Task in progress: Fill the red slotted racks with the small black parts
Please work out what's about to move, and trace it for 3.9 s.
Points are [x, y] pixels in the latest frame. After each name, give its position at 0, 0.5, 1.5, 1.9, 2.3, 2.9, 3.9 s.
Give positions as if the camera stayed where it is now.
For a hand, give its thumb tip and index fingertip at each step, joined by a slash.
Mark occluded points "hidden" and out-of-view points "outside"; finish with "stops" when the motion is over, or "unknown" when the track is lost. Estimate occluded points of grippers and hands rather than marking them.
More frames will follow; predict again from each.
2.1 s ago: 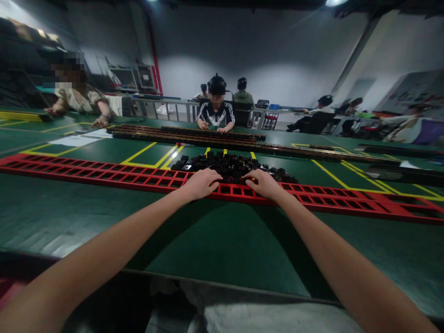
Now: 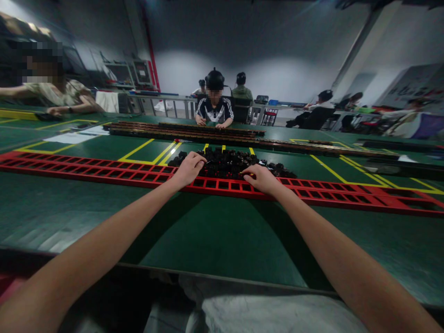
left hand: [202, 161]/[206, 163] [205, 165]/[209, 169] [204, 173]/[208, 170] [204, 173]/[208, 170] [204, 173]/[208, 170] [209, 175]/[211, 169] [209, 175]/[211, 170]
right hand: [245, 176]/[240, 174] [245, 176]/[240, 174] [245, 175]/[240, 174] [245, 176]/[240, 174] [245, 175]/[240, 175] [245, 177]/[240, 174] [267, 170]/[267, 171]

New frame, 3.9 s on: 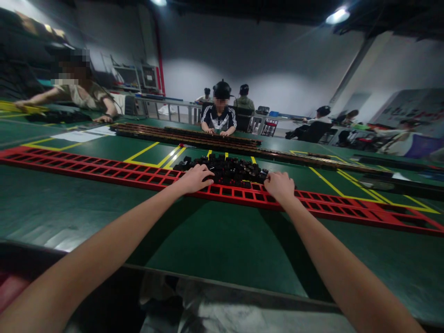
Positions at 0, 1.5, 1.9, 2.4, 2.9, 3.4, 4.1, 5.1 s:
right hand: [268, 180]/[268, 180] [260, 178]/[257, 178] [259, 178]/[257, 172] [260, 180]/[252, 179] [256, 179]/[251, 175] [253, 182]/[251, 176] stops

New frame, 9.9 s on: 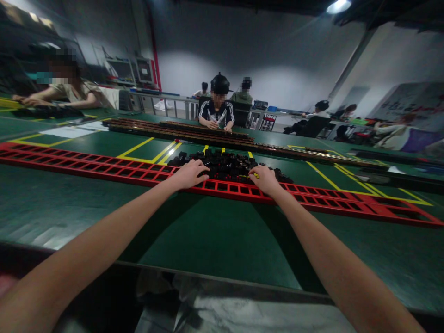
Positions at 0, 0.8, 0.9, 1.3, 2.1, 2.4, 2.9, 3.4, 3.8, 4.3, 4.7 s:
small black plastic part: hidden [270, 171] [270, 172] [272, 173] [279, 174] [277, 172] [265, 178] [264, 178] [265, 179] [262, 181] hidden
right hand: [251, 175]/[249, 176] [269, 172]/[269, 173] [270, 173]/[268, 171] [269, 175]/[270, 173] [277, 177]/[273, 169] [276, 175]/[271, 164] [260, 181]/[259, 175] [258, 182]/[259, 177] [258, 182]/[260, 178] [255, 184]/[257, 181] [272, 177]/[269, 176]

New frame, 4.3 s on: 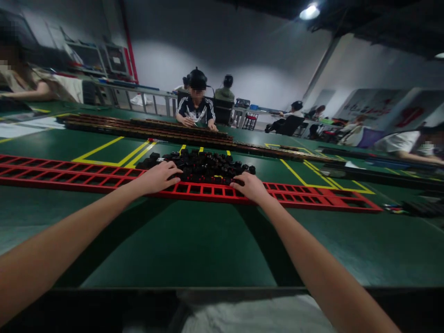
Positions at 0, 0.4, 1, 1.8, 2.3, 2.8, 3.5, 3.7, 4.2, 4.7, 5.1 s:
small black plastic part: hidden hidden hidden hidden [256, 174] [251, 177] [247, 182] [247, 180] stops
left hand: [180, 180]/[183, 176] [181, 180]/[184, 176] [222, 192]/[225, 184] [238, 197]/[238, 188] stops
right hand: [230, 185]/[232, 181] [246, 176]/[244, 176] [249, 180]/[247, 180] [244, 182]/[241, 179] [254, 178]/[251, 170] [251, 181]/[246, 176] [247, 180]/[244, 181] stops

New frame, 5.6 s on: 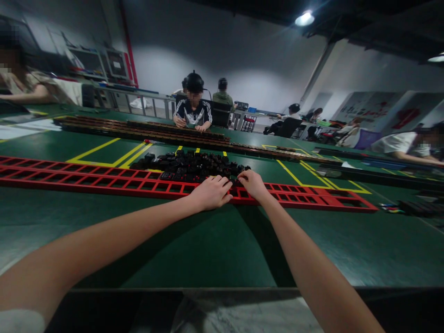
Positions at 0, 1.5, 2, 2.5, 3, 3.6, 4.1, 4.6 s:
right hand: [240, 178]/[236, 178] [229, 181]/[224, 177] [232, 178]/[230, 179] [253, 177]/[254, 171] [254, 177]/[252, 170] [256, 172]/[252, 174] [253, 174]/[252, 170] [250, 174]/[251, 179]

